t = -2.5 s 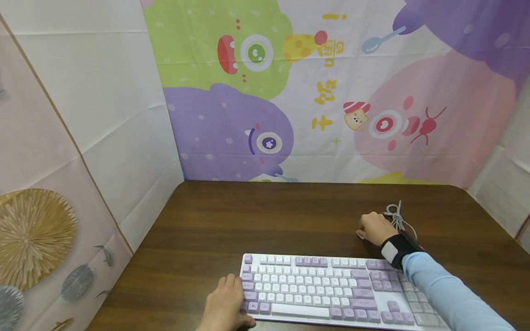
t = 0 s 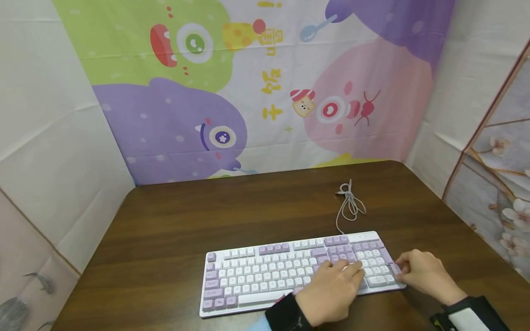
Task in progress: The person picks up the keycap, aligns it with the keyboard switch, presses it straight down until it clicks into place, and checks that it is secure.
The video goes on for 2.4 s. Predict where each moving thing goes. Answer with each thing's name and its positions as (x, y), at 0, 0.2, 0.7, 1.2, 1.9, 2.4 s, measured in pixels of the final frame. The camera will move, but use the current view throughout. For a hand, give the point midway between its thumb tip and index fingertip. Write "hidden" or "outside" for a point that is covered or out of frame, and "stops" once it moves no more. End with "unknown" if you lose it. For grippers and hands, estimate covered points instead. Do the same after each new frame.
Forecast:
left hand: (347, 280) (372, 283) (383, 282) (382, 283) stops

